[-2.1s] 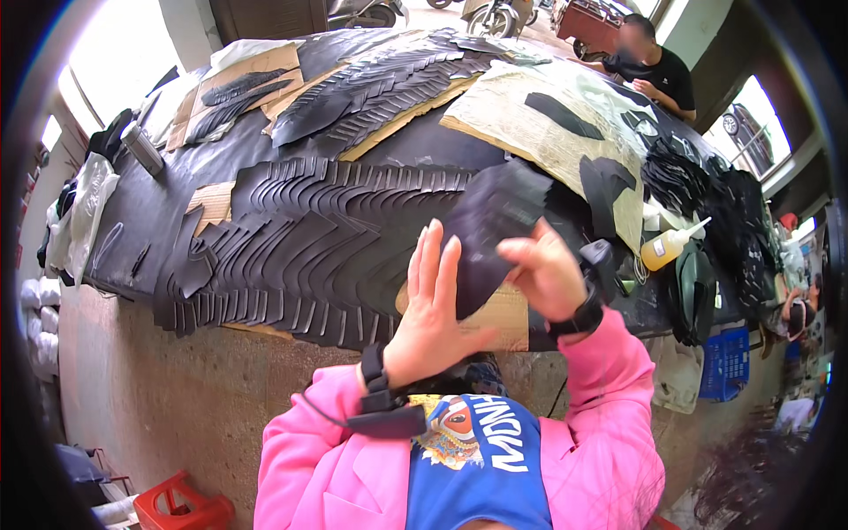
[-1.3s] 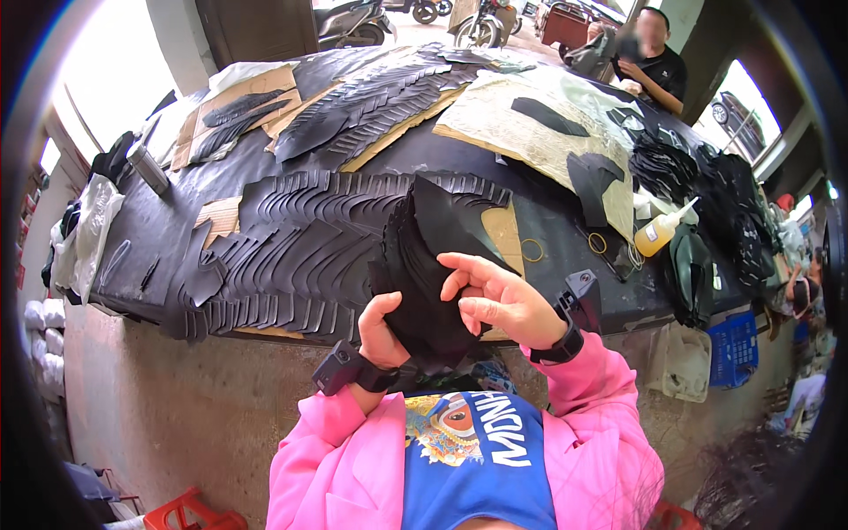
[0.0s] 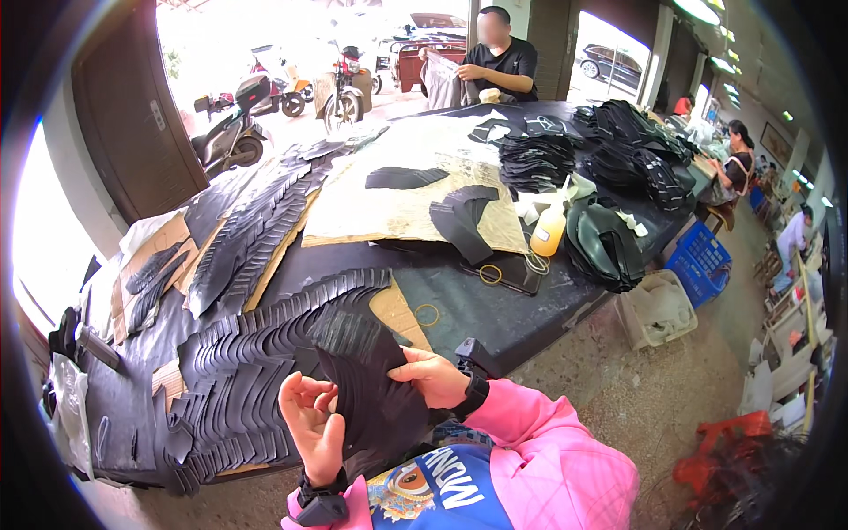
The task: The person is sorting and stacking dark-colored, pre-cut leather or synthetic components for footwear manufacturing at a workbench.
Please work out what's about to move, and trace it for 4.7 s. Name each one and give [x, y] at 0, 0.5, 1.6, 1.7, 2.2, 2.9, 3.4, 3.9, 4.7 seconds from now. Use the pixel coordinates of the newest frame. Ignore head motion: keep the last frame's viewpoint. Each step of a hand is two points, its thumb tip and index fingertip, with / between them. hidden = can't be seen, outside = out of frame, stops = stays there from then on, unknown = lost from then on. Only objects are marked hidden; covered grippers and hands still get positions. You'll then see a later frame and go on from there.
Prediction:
stack of black leather pieces: [367, 378] [360, 392] [339, 401] [342, 396] [331, 398] [317, 446] [329, 449] [311, 439] [314, 453]
curved dark leather piece: hidden hidden hidden hidden hidden [421, 439] [435, 448] [392, 420] [352, 459]
left hand: [337, 420]/[296, 370] [322, 414]/[341, 386] [339, 417]/[330, 391] [350, 409]/[342, 386] [350, 419]/[336, 392] [309, 474]/[303, 440] [347, 467]/[332, 445] [351, 452]/[332, 435] [348, 459]/[322, 440]
right hand: [392, 372]/[365, 350] [378, 382]/[350, 366] [372, 356]/[362, 333] [359, 389]/[349, 372] [377, 374]/[370, 367] [471, 431]/[436, 430] [449, 434]/[439, 429] [395, 415]/[379, 379] [365, 456]/[340, 436]

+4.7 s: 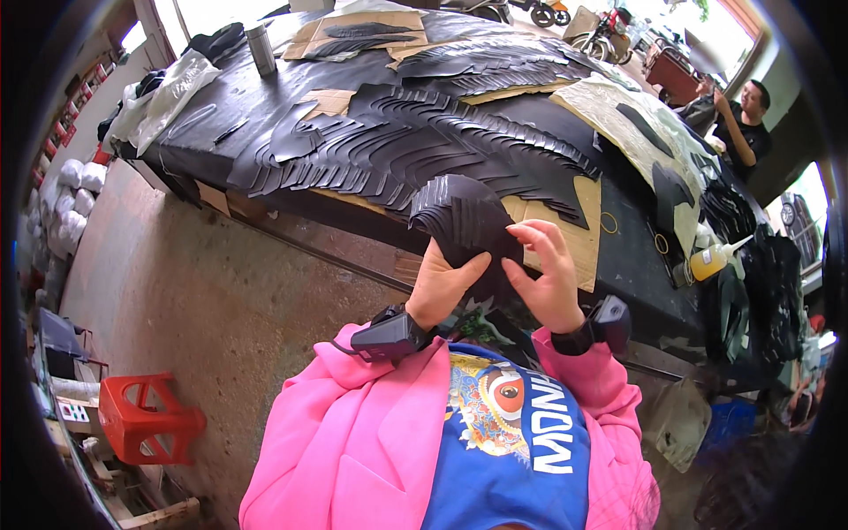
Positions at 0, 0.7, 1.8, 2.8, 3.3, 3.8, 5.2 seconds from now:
stack of black leather pieces: [461, 228] [460, 233] [515, 289] [498, 333] [505, 332] [507, 332] [466, 243]
curved dark leather piece: [497, 258] [505, 254] [558, 263] [529, 258] [529, 257] [526, 256] [550, 208]
left hand: [485, 258]/[481, 223] [474, 273]/[481, 247] [475, 313]/[497, 296] [473, 319]/[496, 316] [467, 319]/[499, 313] [468, 320]/[499, 314] [477, 286]/[486, 260]
right hand: [506, 267]/[514, 227] [537, 260]/[530, 234] [555, 254]/[556, 254] [526, 254]/[525, 248] [525, 255]/[525, 247] [522, 247]/[523, 242] [492, 296]/[503, 247]

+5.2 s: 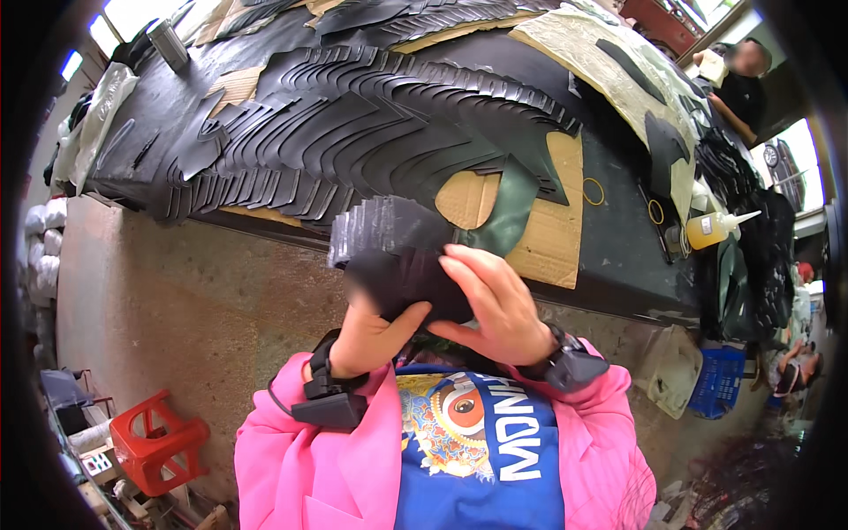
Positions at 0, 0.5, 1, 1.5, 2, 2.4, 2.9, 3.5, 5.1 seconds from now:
stack of black leather pieces: [400, 258] [386, 259] [381, 260] [435, 349] [444, 347] [451, 345] [452, 344] [390, 251] [434, 344]
curved dark leather piece: hidden hidden hidden [477, 251] [476, 254] [473, 254] [468, 256] [503, 218] [503, 218]
left hand: [422, 308]/[430, 274] [426, 303]/[424, 267] [420, 302]/[419, 269] [394, 340]/[422, 328] [405, 330]/[429, 321] [408, 327]/[431, 318] [405, 329]/[432, 318] [424, 303]/[423, 264] [391, 328]/[411, 315]
right hand: [442, 320]/[447, 267] [437, 315]/[429, 251] [458, 290]/[439, 261] [467, 244]/[470, 235] [465, 248]/[468, 236] [462, 245]/[470, 233] [461, 238]/[469, 227] [440, 315]/[433, 266] [451, 241]/[455, 228]

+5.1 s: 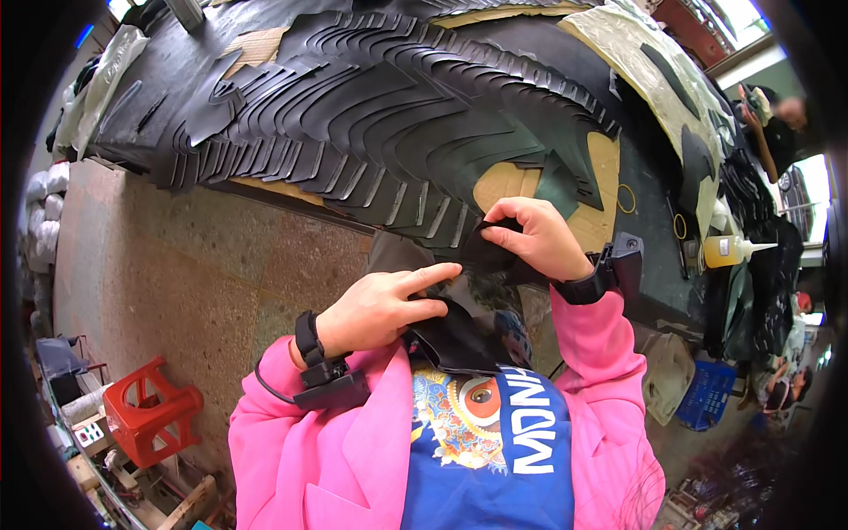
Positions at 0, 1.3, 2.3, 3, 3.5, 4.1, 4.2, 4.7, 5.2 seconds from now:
stack of black leather pieces: [457, 341] [410, 263] [394, 245] [442, 326] [455, 329] [456, 329] [456, 326] [414, 296] [377, 242]
curved dark leather piece: [492, 246] [558, 191] [558, 191] [558, 191] [558, 191] [558, 191] [558, 191] hidden hidden
curved dark leather piece: hidden hidden hidden [491, 234] [486, 235] [484, 239] [483, 240] [536, 227] [536, 227]
left hand: [413, 320]/[437, 310] [414, 302]/[430, 275] [426, 292]/[431, 271] [390, 315]/[419, 303] [407, 304]/[433, 294] [407, 301]/[431, 291] [403, 301]/[430, 290] [410, 300]/[419, 272] [422, 286]/[434, 256]
right hand: [485, 234]/[490, 220] [595, 233]/[613, 226] [482, 268]/[460, 242] [475, 225]/[479, 206] [475, 226]/[478, 208] [472, 213]/[480, 205] [468, 214]/[478, 204] [563, 225]/[578, 215] [426, 293]/[420, 226]

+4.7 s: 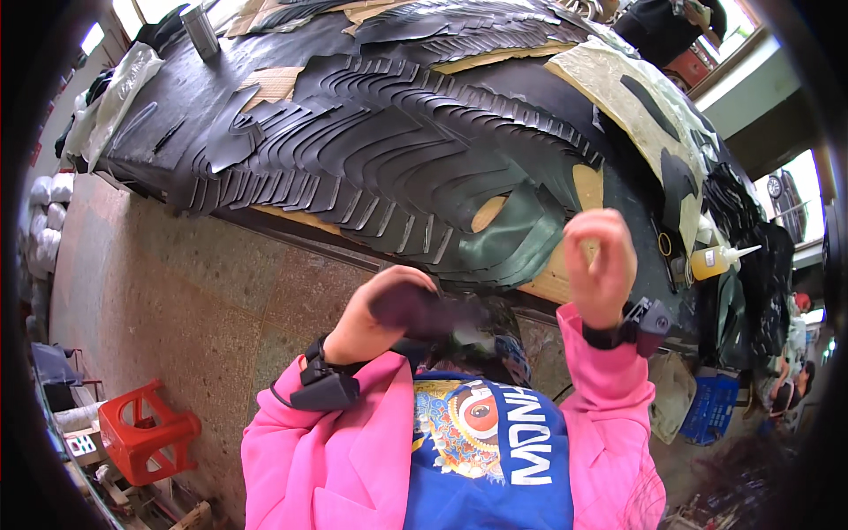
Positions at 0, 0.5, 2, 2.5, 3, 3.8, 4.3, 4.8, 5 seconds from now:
stack of black leather pieces: [424, 314] [393, 264] [441, 330] [441, 330] [451, 335] [381, 248] [396, 265] [395, 276] [398, 290]
curved dark leather piece: hidden hidden [471, 263] [468, 266] [480, 248] [533, 231] [533, 231] [533, 231] hidden
left hand: [420, 318]/[428, 292] [431, 304]/[442, 278] [402, 316]/[419, 304] [410, 310]/[421, 300] [420, 303]/[426, 296] [409, 296]/[420, 262] [426, 289]/[437, 265] [422, 299]/[430, 276] [412, 314]/[419, 286]
right hand: [553, 245]/[564, 235] [436, 309]/[431, 249] [459, 249]/[467, 242] [459, 238]/[469, 235] [490, 206]/[495, 185] [432, 312]/[424, 262] [441, 291]/[422, 249] [436, 262]/[425, 251] [493, 186]/[484, 174]

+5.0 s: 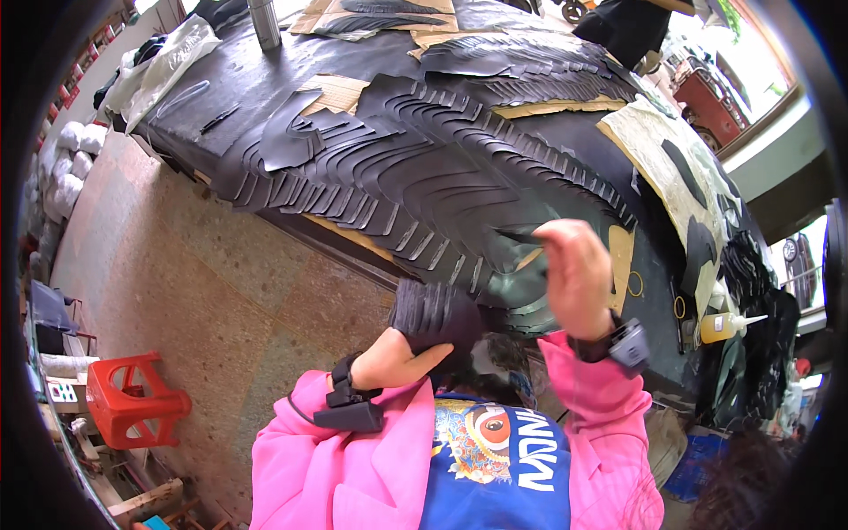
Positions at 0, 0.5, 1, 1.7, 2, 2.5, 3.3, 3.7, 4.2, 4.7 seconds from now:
stack of black leather pieces: [437, 322] [445, 353] [457, 348] [457, 341] [454, 333] [424, 293] [417, 318] [409, 338] [433, 350] [439, 340]
curved dark leather piece: [521, 238] [507, 279] [500, 286] [503, 289] [539, 243] [578, 279] hidden hidden hidden hidden
curved dark leather piece: hidden hidden hidden hidden hidden hidden [482, 247] [497, 281] [492, 283] [488, 289]
left hand: [446, 346]/[458, 321] [421, 356]/[443, 340] [435, 346]/[458, 329] [434, 340]/[457, 323] [428, 343]/[465, 307] [433, 315]/[445, 288] [419, 336]/[430, 310] [412, 345]/[425, 325] [414, 350]/[426, 337] [414, 338]/[425, 327]
right hand: [546, 242]/[541, 231] [496, 271]/[500, 262] [490, 271]/[497, 262] [490, 269]/[501, 248] [480, 297]/[472, 266] [465, 335]/[468, 279] [502, 245]/[494, 232] [479, 269]/[484, 263] stops

